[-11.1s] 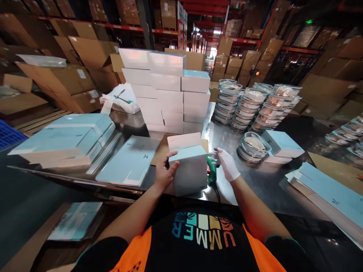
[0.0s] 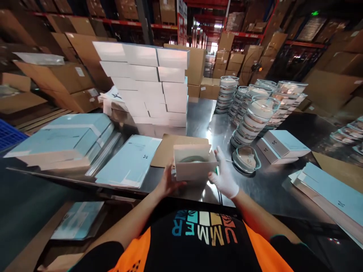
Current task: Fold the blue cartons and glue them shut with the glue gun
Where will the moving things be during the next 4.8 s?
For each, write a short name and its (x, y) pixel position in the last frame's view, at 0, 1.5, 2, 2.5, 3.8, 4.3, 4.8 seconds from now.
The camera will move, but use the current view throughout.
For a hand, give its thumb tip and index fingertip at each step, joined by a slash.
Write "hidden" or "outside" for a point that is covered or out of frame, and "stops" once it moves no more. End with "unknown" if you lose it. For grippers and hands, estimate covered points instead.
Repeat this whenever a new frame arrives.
green glue gun: hidden (201, 160) (205, 160) (208, 160) stops
light blue carton: (194, 166) (180, 157) (183, 161) (181, 163) hidden (195, 120) (195, 120)
light blue carton: (130, 159) (130, 159) (130, 159) (130, 159) (136, 162) (140, 139) (188, 166)
left hand: (185, 181)/(177, 161) (180, 162)/(175, 155) (180, 163)/(175, 154) (173, 161)/(171, 153) (130, 156)/(118, 155) (126, 137)/(123, 143) (181, 191)/(183, 151)
right hand: (210, 171)/(213, 148) (197, 171)/(198, 166) unknown

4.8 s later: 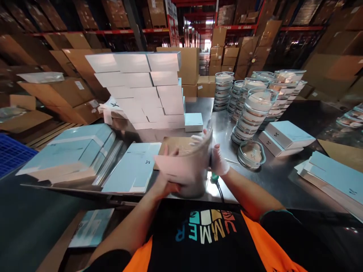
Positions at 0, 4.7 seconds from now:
left hand: (182, 193)/(183, 153) (183, 161)/(180, 152)
right hand: (211, 144)/(194, 142) (207, 144)/(203, 136)

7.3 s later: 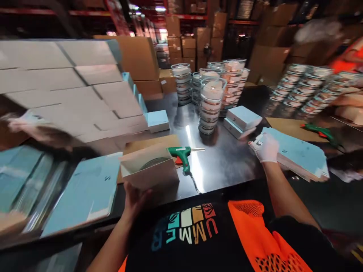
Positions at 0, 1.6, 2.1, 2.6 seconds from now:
green glue gun: (181, 155) (164, 161) (183, 141) (177, 166)
right hand: (245, 142)/(256, 135) (169, 164)/(174, 166) (179, 151)/(179, 155) unknown

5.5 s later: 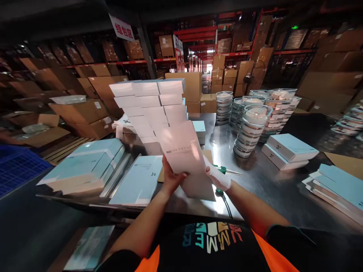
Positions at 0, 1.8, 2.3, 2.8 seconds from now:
light blue carton: (187, 159) (188, 175) (188, 173) (195, 176)
left hand: (187, 175)/(169, 154) (185, 171)/(180, 162) stops

